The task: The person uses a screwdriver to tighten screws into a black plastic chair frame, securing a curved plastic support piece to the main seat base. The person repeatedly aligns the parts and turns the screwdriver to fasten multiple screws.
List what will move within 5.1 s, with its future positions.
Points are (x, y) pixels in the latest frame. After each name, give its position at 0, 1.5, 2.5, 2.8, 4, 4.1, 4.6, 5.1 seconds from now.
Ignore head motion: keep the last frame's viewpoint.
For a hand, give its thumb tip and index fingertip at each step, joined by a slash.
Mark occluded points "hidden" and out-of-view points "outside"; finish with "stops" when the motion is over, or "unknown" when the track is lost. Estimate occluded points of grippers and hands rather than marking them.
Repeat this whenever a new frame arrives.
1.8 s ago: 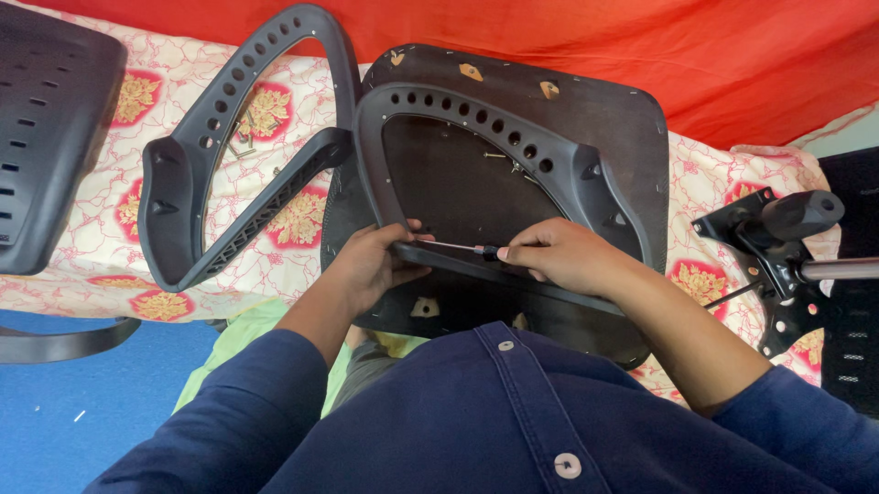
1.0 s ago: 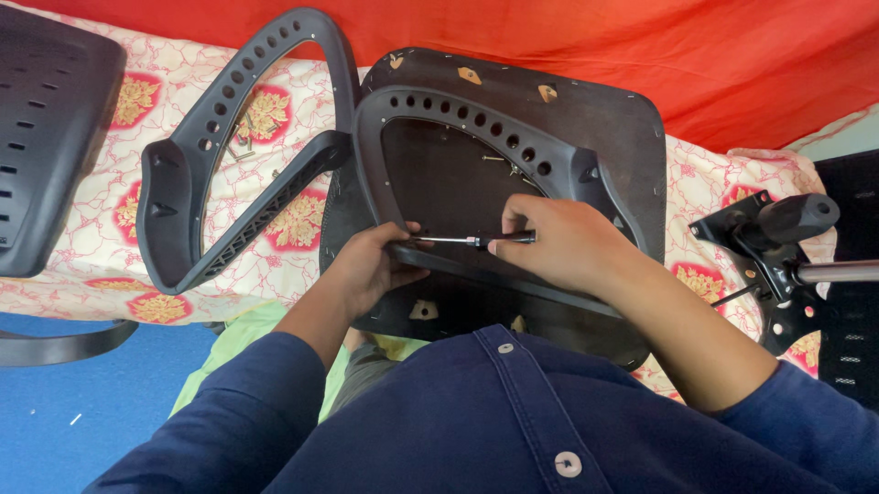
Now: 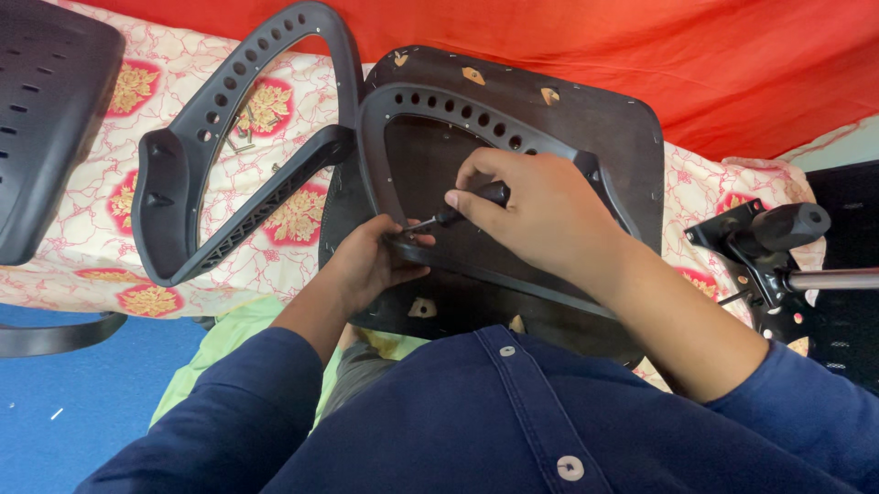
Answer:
black-handled screwdriver: (450, 214) (442, 214) (415, 214) (427, 224) (428, 211) (432, 206) (435, 219) (436, 230)
left hand: (395, 226)/(420, 224) (405, 233)/(417, 228) (387, 204)/(419, 219) (386, 197)/(424, 221) (399, 213)/(417, 220) (408, 215)/(423, 225) (418, 225)/(433, 236) (418, 218)/(431, 235)
right hand: (458, 207)/(467, 194) (432, 190)/(454, 184) (395, 221)/(379, 229) (393, 224)/(417, 218) (414, 209)/(389, 215) (424, 206)/(410, 205) (452, 205)/(410, 218) (431, 209)/(441, 222)

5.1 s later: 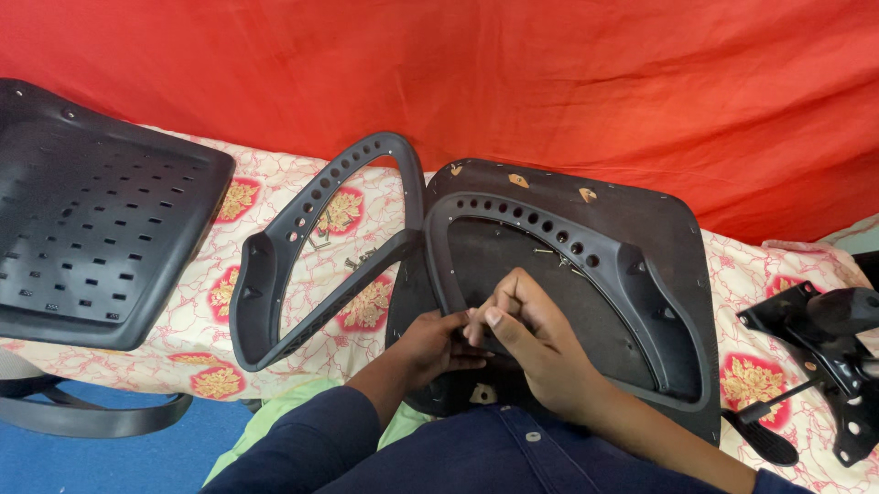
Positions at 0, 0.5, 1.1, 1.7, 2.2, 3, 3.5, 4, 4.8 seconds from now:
black-handled screwdriver: (494, 327) (494, 307) (490, 304) (489, 305) (494, 304) (498, 301) (499, 304) (496, 309) (506, 308)
left hand: (471, 310)/(482, 326) (472, 310)/(483, 317) (470, 311)/(478, 317) (466, 311)/(478, 318) (467, 312)/(483, 317) (466, 313)/(483, 318) (467, 313)/(483, 319) (466, 313)/(483, 321) (441, 284)/(484, 318)
right hand: (491, 310)/(498, 320) (498, 287)/(494, 292) (498, 285)/(480, 298) (498, 283)/(479, 298) (511, 279)/(474, 285) (518, 275)/(489, 290) (512, 270)/(483, 284) (498, 284)/(495, 297) (515, 282)/(511, 288)

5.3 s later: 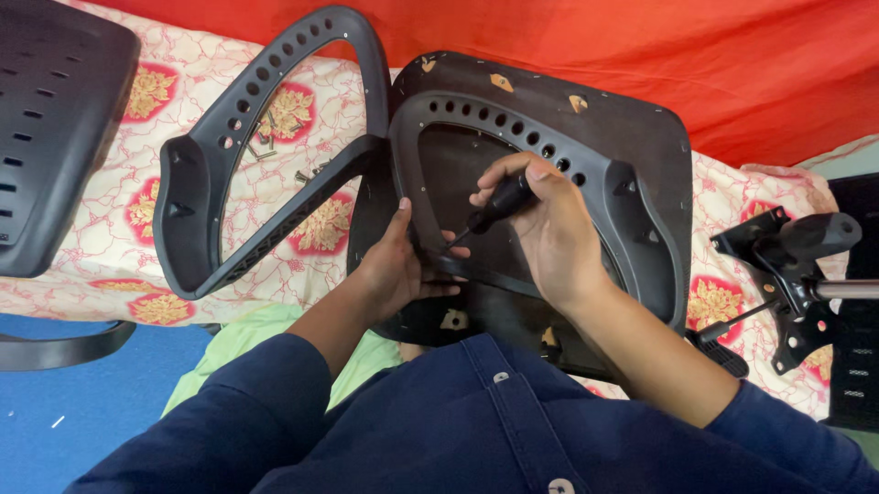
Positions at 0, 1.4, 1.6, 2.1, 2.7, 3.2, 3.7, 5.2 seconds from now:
black-handled screwdriver: (494, 210) (483, 215) (471, 215) (469, 209) (461, 215) (492, 210) (501, 213) (478, 219)
left hand: (401, 199)/(451, 237) (400, 196)/(452, 235) (399, 195)/(450, 233) (401, 192)/(445, 227) (398, 190)/(444, 227) (418, 191)/(462, 234) (416, 194)/(465, 241) (410, 191)/(453, 228)
right hand: (543, 168)/(497, 179) (508, 173)/(468, 184) (489, 185)/(461, 204) (472, 160)/(462, 177) (466, 189)/(462, 199) (504, 171)/(470, 184) (459, 202)/(488, 218) (483, 185)/(486, 197)

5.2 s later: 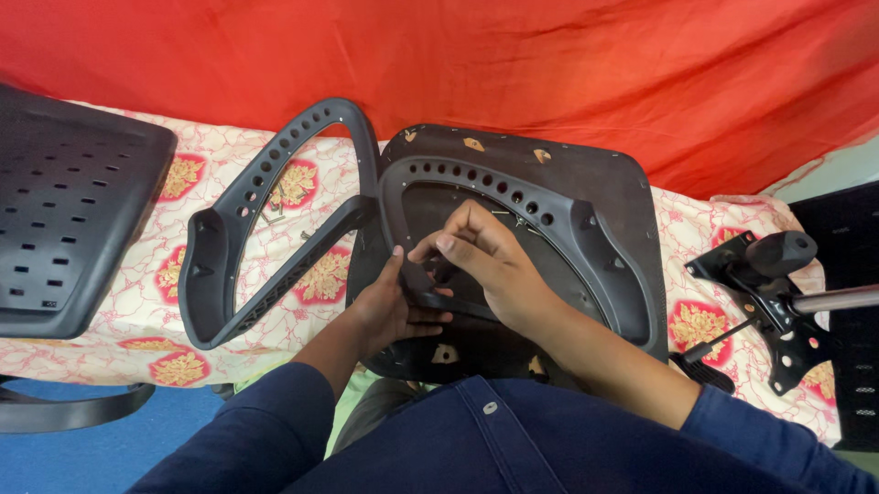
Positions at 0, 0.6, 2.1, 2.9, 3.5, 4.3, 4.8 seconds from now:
right hand: (448, 238)/(453, 248) (462, 222)/(466, 237) (432, 245)/(443, 249) (430, 242)/(437, 251) (429, 236)/(425, 246) (431, 237)/(430, 250) (451, 232)/(417, 241)

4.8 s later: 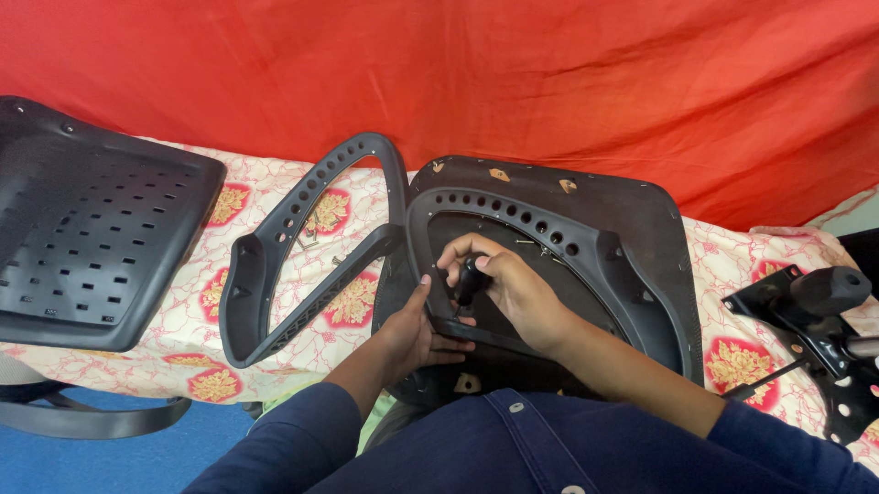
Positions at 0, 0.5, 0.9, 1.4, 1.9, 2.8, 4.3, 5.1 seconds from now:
right hand: (477, 260)/(445, 268) (459, 264)/(455, 278) (469, 268)/(441, 274) (460, 263)/(438, 273) (441, 300)/(435, 304) (445, 290)/(453, 288) (446, 276)/(462, 278) (457, 265)/(460, 273)

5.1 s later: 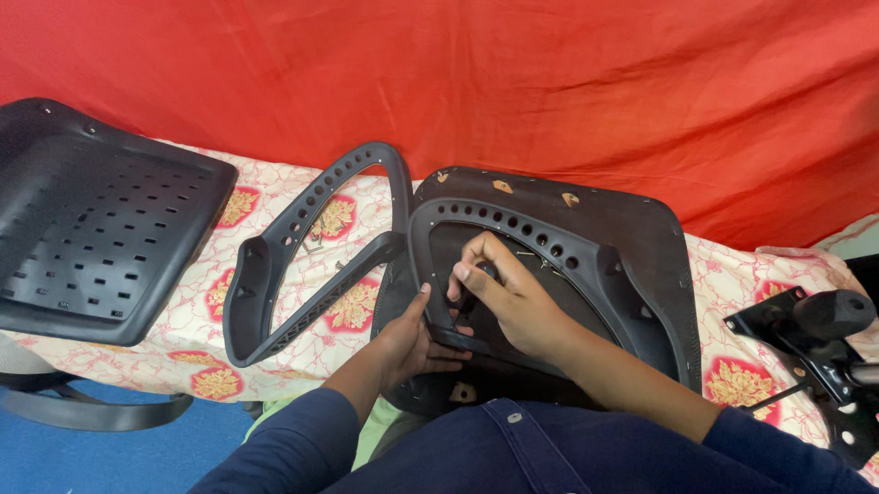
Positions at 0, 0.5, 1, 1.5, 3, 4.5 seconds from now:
right hand: (463, 269)/(465, 278) (453, 282)/(458, 282) (465, 266)/(434, 279) (448, 272)/(445, 275) (464, 259)/(439, 271) (456, 281)/(462, 278)

